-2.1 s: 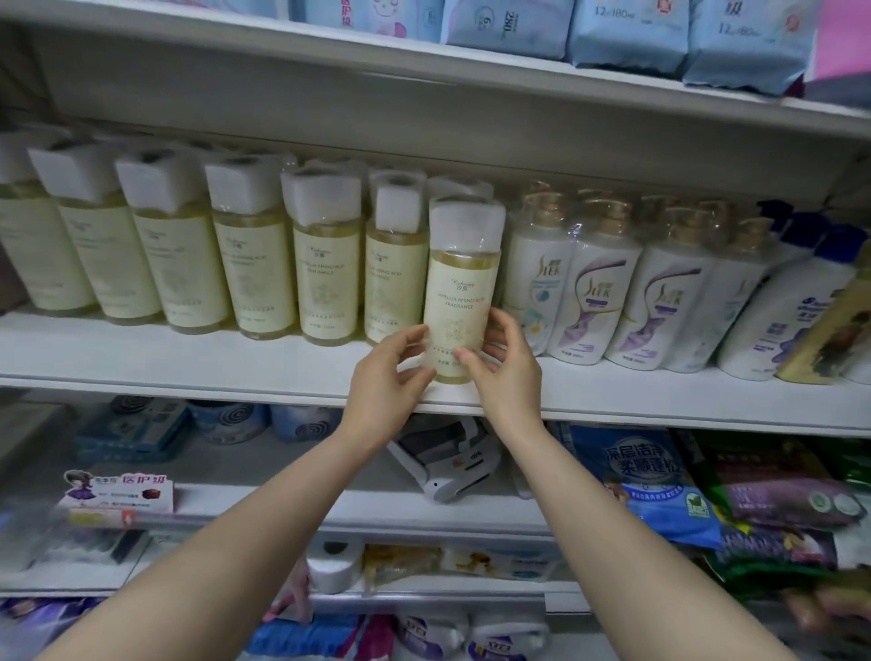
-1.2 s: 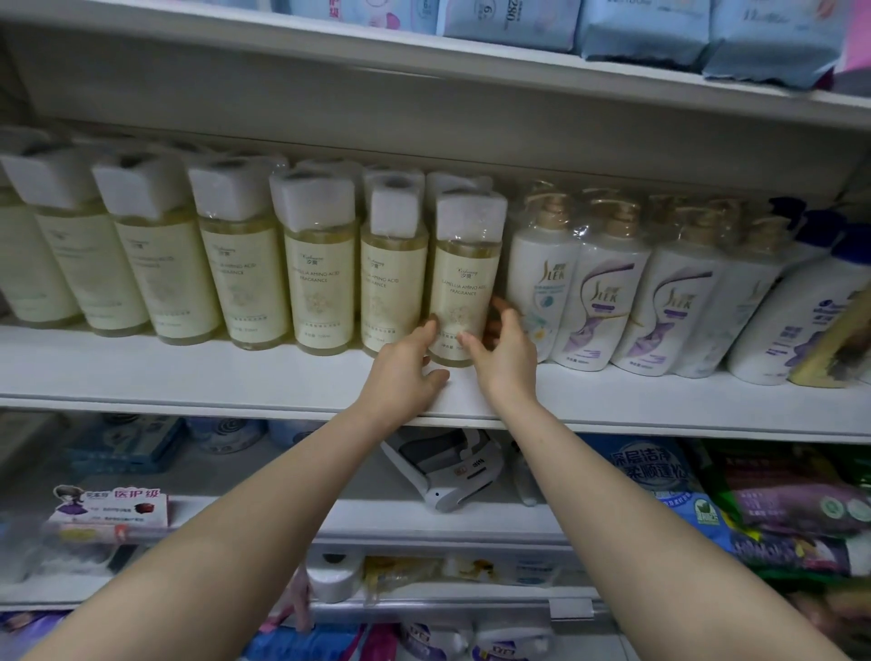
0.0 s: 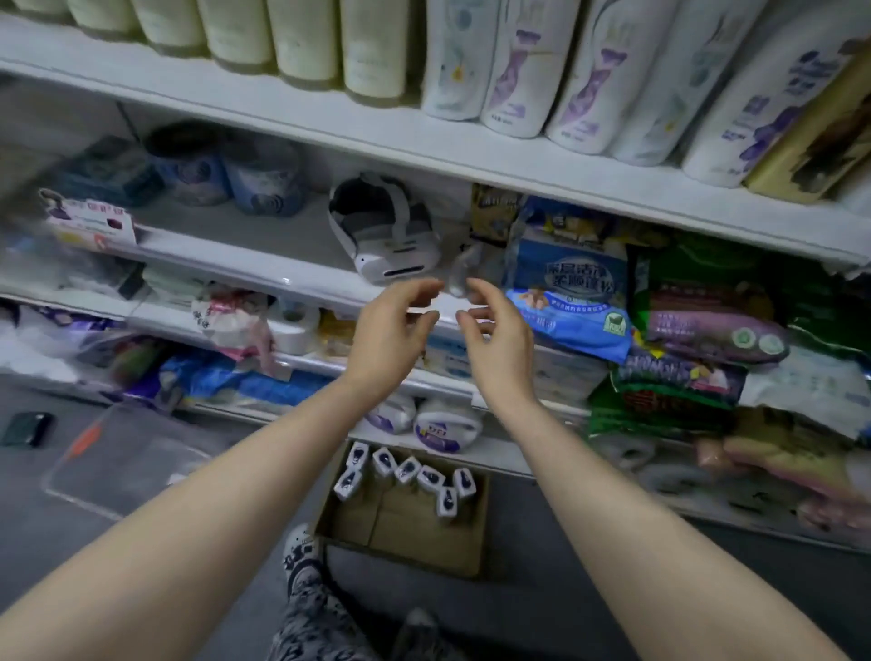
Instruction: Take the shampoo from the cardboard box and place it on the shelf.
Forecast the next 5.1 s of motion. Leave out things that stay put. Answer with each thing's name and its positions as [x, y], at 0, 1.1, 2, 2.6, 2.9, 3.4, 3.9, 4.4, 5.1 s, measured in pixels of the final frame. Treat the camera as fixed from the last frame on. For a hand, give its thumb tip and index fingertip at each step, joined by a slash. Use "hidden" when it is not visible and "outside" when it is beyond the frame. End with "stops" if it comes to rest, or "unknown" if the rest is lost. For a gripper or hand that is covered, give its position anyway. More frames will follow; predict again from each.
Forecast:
yellow shampoo bottle with white cap: [446, 504] [446, 504] [444, 504] [448, 512] [436, 511] [418, 493] [411, 482] [405, 423] [137, 339]
left hand: [430, 313]/[437, 284] [412, 489]/[420, 471] [431, 512]/[434, 496] [429, 518]/[436, 505] [428, 520]/[432, 495] [417, 478]/[417, 466] [411, 440]/[408, 443] [393, 370]/[394, 378] [62, 237]/[97, 253]
right hand: [462, 317]/[467, 283] [449, 498]/[456, 478] [433, 512]/[452, 503] [444, 522]/[455, 514] [436, 522]/[442, 503] [423, 471]/[427, 465] [421, 439]/[417, 439] [410, 358]/[413, 359] [87, 218]/[136, 239]

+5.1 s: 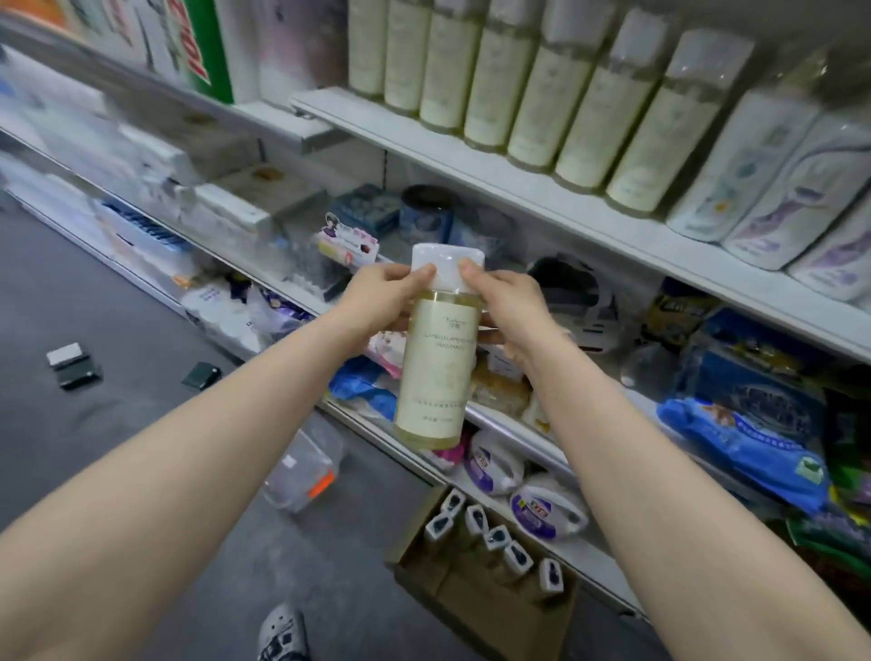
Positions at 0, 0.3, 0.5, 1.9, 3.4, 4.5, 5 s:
yellow shampoo bottle with white cap: [438, 348] [315, 281] [267, 247] [313, 40] [340, 38] [360, 33] [353, 38]
left hand: [434, 267]/[433, 280] [295, 192]/[308, 212] [238, 153]/[256, 175] outside [291, 72]/[294, 34] [302, 75]/[309, 35] [339, 132]/[354, 103]
right hand: [457, 259]/[459, 277] [321, 188]/[338, 210] [266, 149]/[288, 176] outside [301, 74]/[331, 44] [327, 80]/[356, 61] [368, 140]/[388, 119]

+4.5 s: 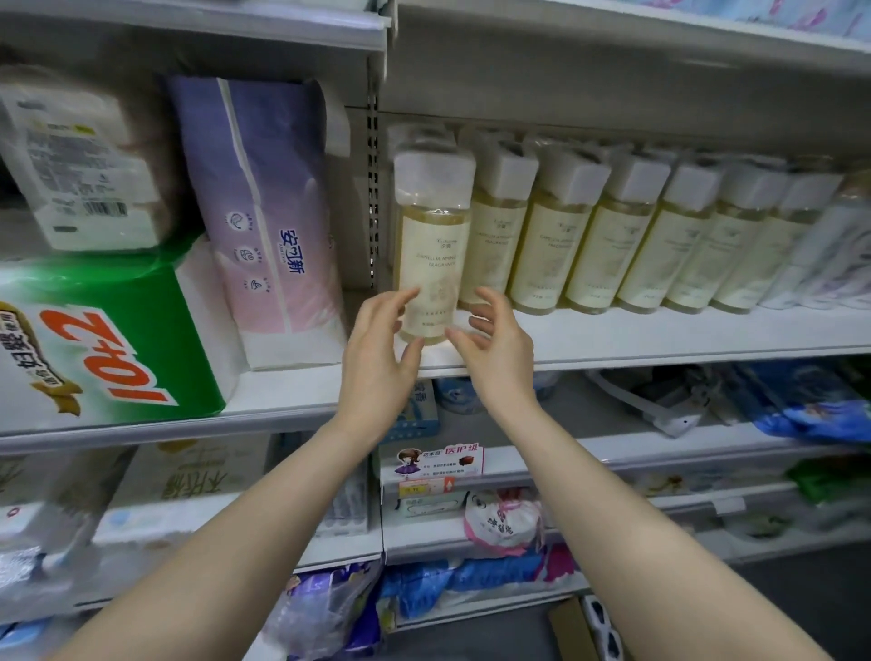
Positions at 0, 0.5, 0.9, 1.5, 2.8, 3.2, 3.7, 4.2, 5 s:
yellow shampoo bottle with white cap: [431, 247] [409, 250] stops
yellow shampoo bottle with white cap: [611, 646] [611, 646] [611, 646] [611, 646] [611, 646] [613, 652] [618, 653] [655, 648] [767, 646]
left hand: [416, 339]/[414, 288] [561, 400]/[574, 359] [734, 474]/[740, 437] [757, 566]/[761, 537] [609, 653]/[613, 632] [599, 652]/[605, 632] [604, 653]/[607, 632] [656, 643]/[645, 620] [781, 585]/[754, 585]
right hand: [449, 328]/[474, 290] [598, 389]/[612, 355] [766, 473]/[770, 440] [801, 579]/[797, 553] outside outside outside/[626, 658] [671, 651]/[669, 634] [784, 596]/[771, 590]

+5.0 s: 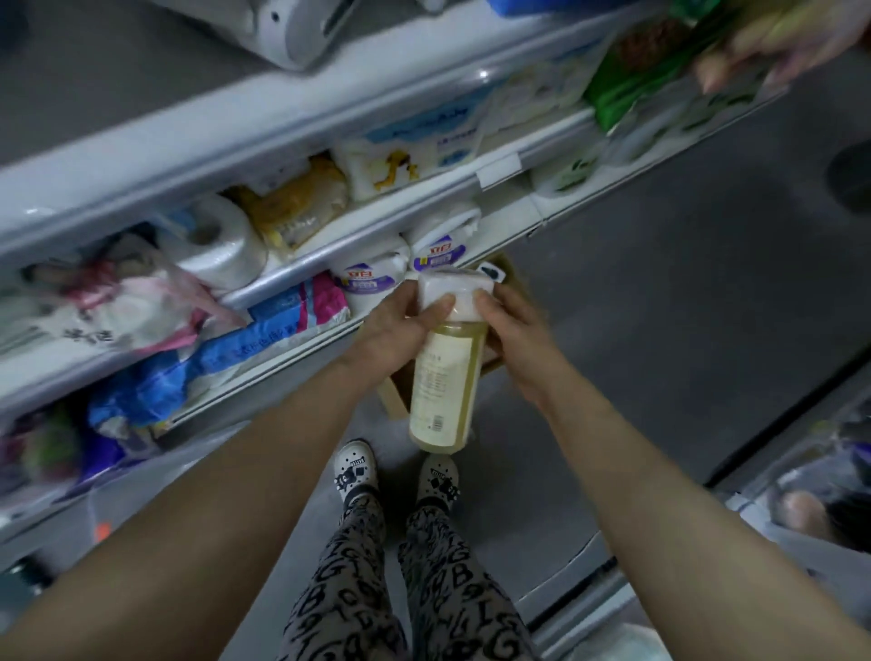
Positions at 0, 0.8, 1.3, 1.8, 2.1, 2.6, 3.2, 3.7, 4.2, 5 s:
yellow shampoo bottle with white cap: [448, 361] [329, 334] hidden hidden hidden hidden hidden hidden hidden hidden
left hand: [455, 291]/[442, 292] outside/[210, 15] unknown
right hand: [471, 297]/[467, 289] [366, 254]/[322, 132] unknown

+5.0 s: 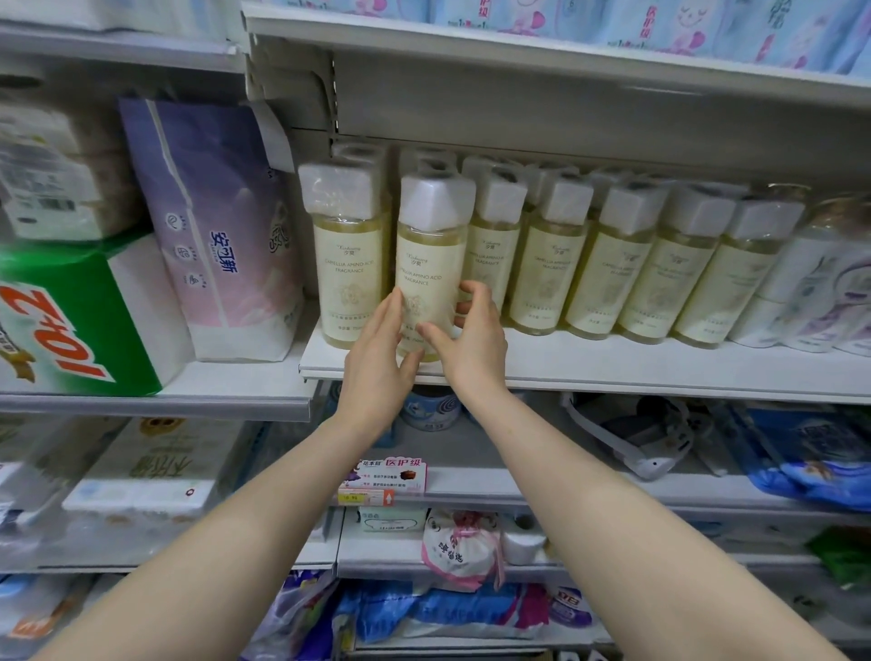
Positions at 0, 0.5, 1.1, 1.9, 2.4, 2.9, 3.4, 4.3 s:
left hand: [418, 347]/[393, 284] [426, 362]/[394, 298] [633, 470]/[617, 431] [680, 660]/[661, 616] outside outside outside/[588, 655] outside
right hand: [421, 324]/[459, 287] [433, 335]/[467, 287] [668, 465]/[661, 426] [725, 660]/[714, 631] outside outside outside outside

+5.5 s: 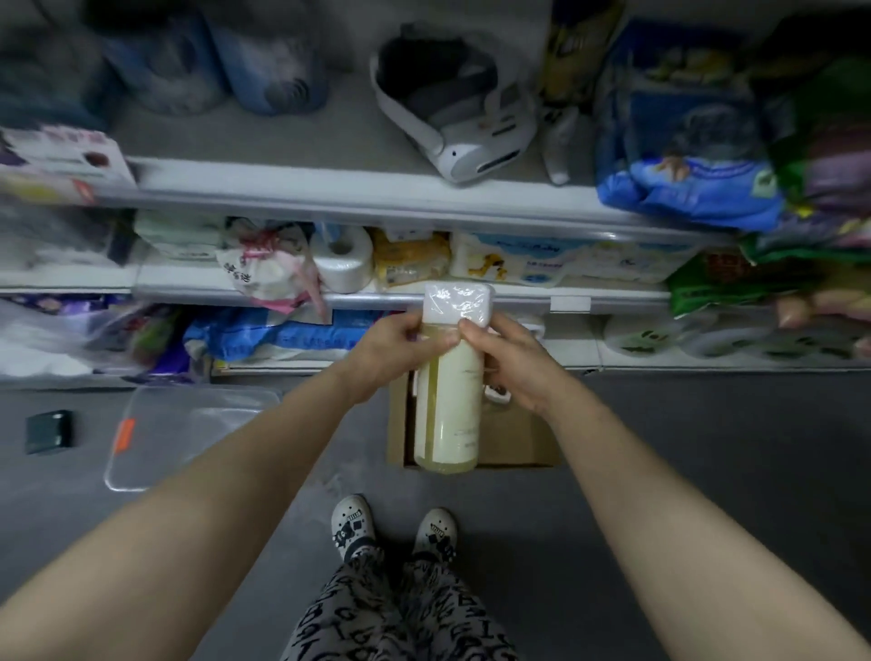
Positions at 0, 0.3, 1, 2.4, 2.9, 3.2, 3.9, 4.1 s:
yellow shampoo bottle with white cap: [452, 377] [436, 357] outside hidden hidden hidden outside outside
left hand: [460, 338]/[455, 328] [444, 310]/[424, 279] outside unknown
right hand: [458, 326]/[455, 314] [442, 277]/[440, 262] outside unknown

